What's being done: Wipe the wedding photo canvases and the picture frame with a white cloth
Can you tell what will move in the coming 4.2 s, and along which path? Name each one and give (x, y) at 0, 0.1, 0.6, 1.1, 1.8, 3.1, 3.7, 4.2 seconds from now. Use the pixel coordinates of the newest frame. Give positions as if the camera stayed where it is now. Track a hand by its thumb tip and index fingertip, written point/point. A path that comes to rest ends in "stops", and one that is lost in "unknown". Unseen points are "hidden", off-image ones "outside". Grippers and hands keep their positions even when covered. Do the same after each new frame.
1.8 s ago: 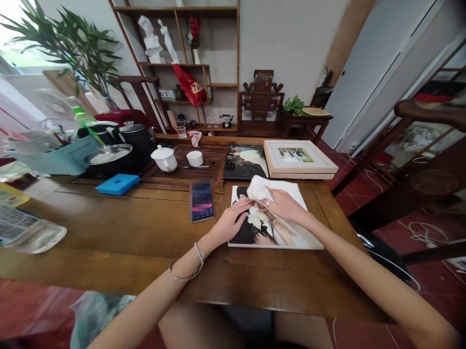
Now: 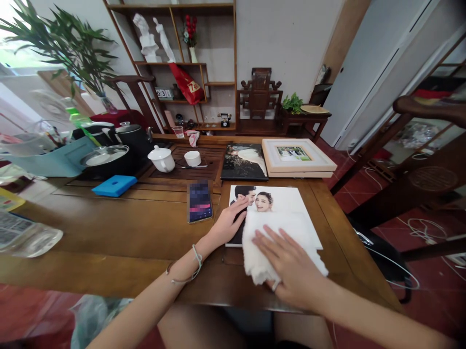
white cloth: (280, 246) (287, 225) (281, 219) (294, 195) (290, 210) (363, 205) (325, 240) (323, 210)
white wedding photo canvas with yellow stand: (271, 216) (271, 216) (271, 216) (271, 216) (270, 217) (291, 194) (280, 199) (268, 212)
left hand: (247, 213)/(255, 204) (247, 213)/(255, 204) (244, 212)/(255, 205) (245, 212)/(255, 204) (242, 211)/(244, 196) (244, 206)/(246, 199) (243, 202)/(241, 198) (234, 198)/(232, 200)
right hand: (270, 276)/(253, 240) (278, 247)/(263, 219) (274, 248)/(254, 220) (283, 208)/(272, 189) (283, 233)/(266, 208) (316, 200)/(319, 193) (321, 211)/(322, 203) (324, 225)/(307, 208)

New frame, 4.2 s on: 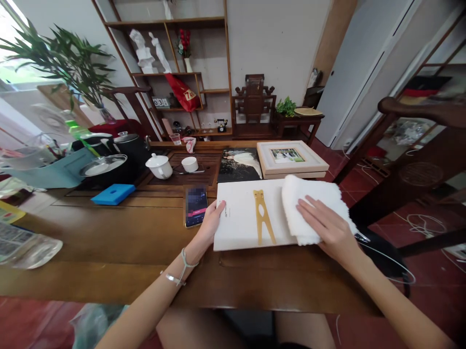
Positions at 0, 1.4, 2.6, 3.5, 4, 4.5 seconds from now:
white cloth: (315, 208) (305, 215) (313, 201) (306, 230) (301, 229) (292, 212)
left hand: (230, 200)/(229, 203) (247, 225)/(236, 206) (248, 221)/(248, 202) (245, 218)/(247, 202) stops
right hand: (317, 223)/(299, 207) (307, 230)/(282, 213) (314, 216)/(295, 198) (309, 255)/(281, 228) (290, 243)/(273, 221) (285, 230)/(271, 207)

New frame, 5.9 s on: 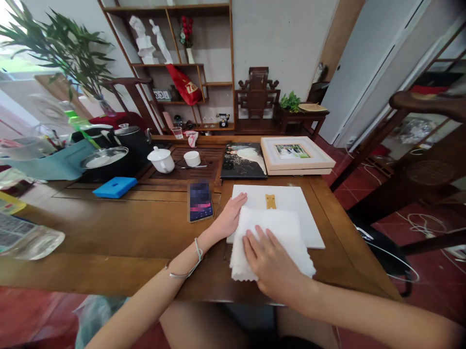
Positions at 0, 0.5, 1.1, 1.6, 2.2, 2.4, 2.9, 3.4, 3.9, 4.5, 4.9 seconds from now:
white cloth: (270, 243) (254, 188) (311, 223) (300, 197) (301, 199) (302, 200) (313, 223) (310, 213) (300, 202) (309, 245) (289, 198)
right hand: (255, 269)/(242, 239) (248, 197)/(241, 196) (314, 246)/(286, 219) (297, 214)/(281, 192) (299, 216)/(282, 193) (301, 220)/(282, 197) (315, 248)/(287, 217) (308, 236)/(285, 209) (298, 221)/(279, 198) (302, 270)/(277, 233) (281, 217)/(269, 194)

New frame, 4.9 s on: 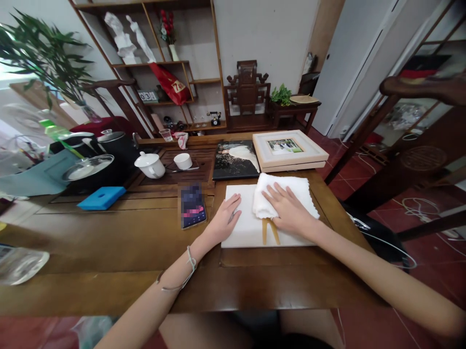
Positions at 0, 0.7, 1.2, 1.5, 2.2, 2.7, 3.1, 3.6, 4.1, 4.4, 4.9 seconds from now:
white cloth: (284, 196) (279, 191) (290, 189) (249, 188) (265, 215) (263, 218) (269, 213) (277, 243) (282, 192) (302, 245) (293, 191)
right hand: (277, 216)/(263, 193) (273, 206)/(260, 188) (285, 197)/(276, 187) (238, 195)/(239, 196) (255, 237)/(246, 211) (246, 232)/(244, 208) (265, 232)/(250, 210) (270, 272)/(249, 238) (280, 209)/(264, 190) (311, 274)/(274, 240) (291, 208)/(272, 188)

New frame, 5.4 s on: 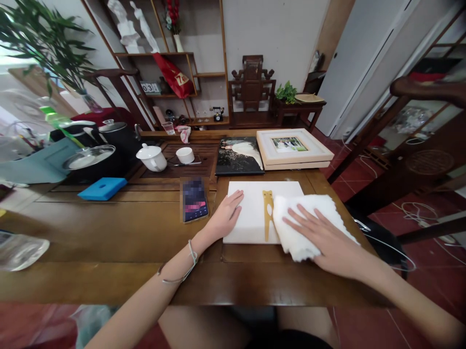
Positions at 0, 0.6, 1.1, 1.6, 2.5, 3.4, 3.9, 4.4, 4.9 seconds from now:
white cloth: (310, 226) (308, 216) (297, 195) (278, 187) (246, 185) (270, 203) (280, 205) (284, 246) (297, 194)
right hand: (319, 250)/(283, 220) (312, 242)/(282, 211) (295, 211)/(276, 189) (268, 200)/(258, 186) (235, 195)/(235, 192) (251, 222)/(250, 195) (280, 228)/(258, 203) (286, 277)/(254, 239) (291, 212)/(275, 189)

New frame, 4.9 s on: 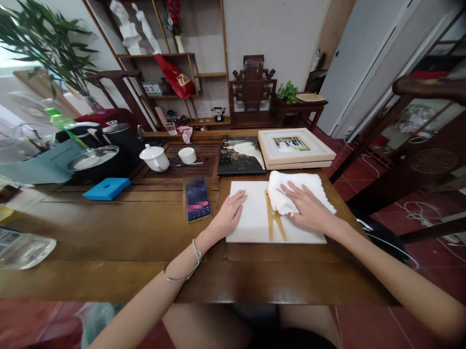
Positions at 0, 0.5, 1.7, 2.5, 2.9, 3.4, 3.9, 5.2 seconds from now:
white cloth: (299, 194) (310, 222) (303, 191) (301, 188) (326, 252) (299, 185) (324, 249) (251, 188)
right hand: (292, 211)/(276, 189) (318, 247)/(284, 212) (300, 208)/(280, 187) (295, 202)/(278, 180) (332, 283)/(292, 240) (287, 197)/(275, 178) (323, 280)/(290, 235) (235, 186)/(239, 183)

